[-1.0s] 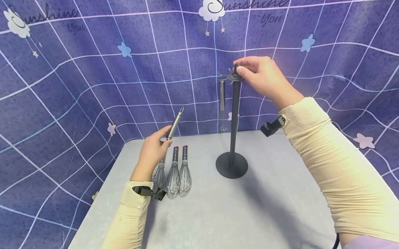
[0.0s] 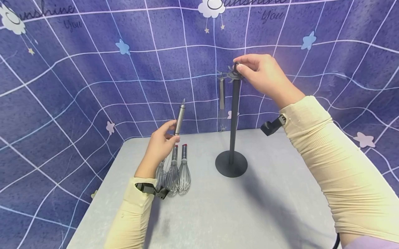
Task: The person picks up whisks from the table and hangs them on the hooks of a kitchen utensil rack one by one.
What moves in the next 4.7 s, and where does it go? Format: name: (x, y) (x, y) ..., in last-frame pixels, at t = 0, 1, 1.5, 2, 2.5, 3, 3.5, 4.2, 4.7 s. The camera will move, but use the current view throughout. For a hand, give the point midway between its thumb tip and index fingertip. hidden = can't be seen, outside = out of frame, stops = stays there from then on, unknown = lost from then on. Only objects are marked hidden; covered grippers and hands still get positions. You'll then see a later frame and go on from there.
stainless steel whisk: (177, 135) (183, 132) (187, 130) (191, 127) (194, 125) (199, 121) (201, 119) (204, 118) (206, 119)
left hand: (174, 128) (180, 124) (184, 122) (188, 119) (192, 116) (196, 113) (199, 110) (201, 110) (204, 111)

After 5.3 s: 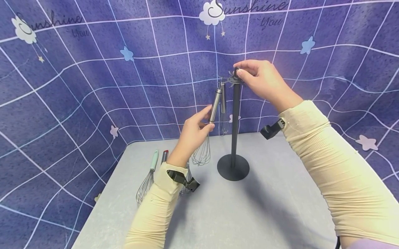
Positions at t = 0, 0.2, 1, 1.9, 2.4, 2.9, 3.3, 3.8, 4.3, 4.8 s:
stainless steel whisk: (211, 122) (214, 122) (219, 123) (222, 123) (224, 122) stops
left hand: (209, 115) (210, 115) (215, 116) (218, 117) (219, 121) (219, 123) (219, 124) (218, 126) (216, 130) (198, 137)

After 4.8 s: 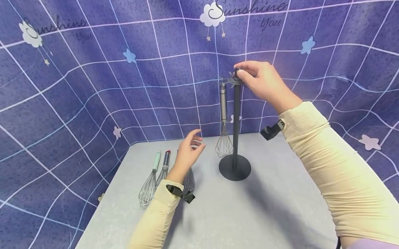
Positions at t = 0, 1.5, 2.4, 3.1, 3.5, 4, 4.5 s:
whisk with mint green handle: (153, 174) (153, 174) (156, 165) (156, 167) (156, 167) (153, 168) (151, 168)
left hand: (199, 137) (151, 151) (151, 160) (151, 163) (151, 165) (148, 164) (146, 162)

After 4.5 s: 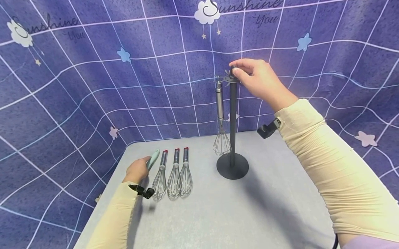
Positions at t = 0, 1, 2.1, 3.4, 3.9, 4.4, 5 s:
whisk with mint green handle: (148, 168) (147, 161) (154, 152) (164, 144) (171, 140) (173, 137) (178, 135)
left hand: (143, 163) (145, 156) (154, 145) (166, 133) (173, 128) (175, 127) (179, 125)

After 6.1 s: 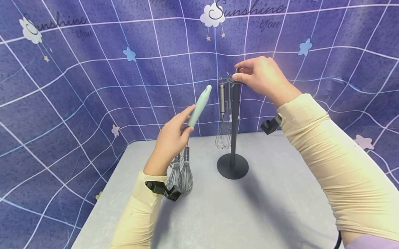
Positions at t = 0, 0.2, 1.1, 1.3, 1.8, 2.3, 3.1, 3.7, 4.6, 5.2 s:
whisk with mint green handle: (189, 129) (193, 128) (202, 124) (202, 124) (205, 123) (209, 123) (217, 122) (224, 121) stops
left hand: (190, 117) (192, 114) (198, 111) (198, 111) (200, 110) (203, 111) (209, 112) (213, 112) (217, 124) (217, 128)

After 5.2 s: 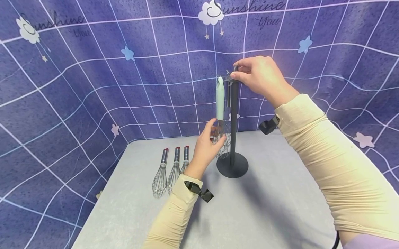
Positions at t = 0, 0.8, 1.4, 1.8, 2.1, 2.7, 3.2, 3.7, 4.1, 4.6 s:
left hand: (216, 127) (216, 131) (198, 137) (186, 140) (179, 140) (169, 143) (162, 144) (158, 146) (156, 149) (157, 152)

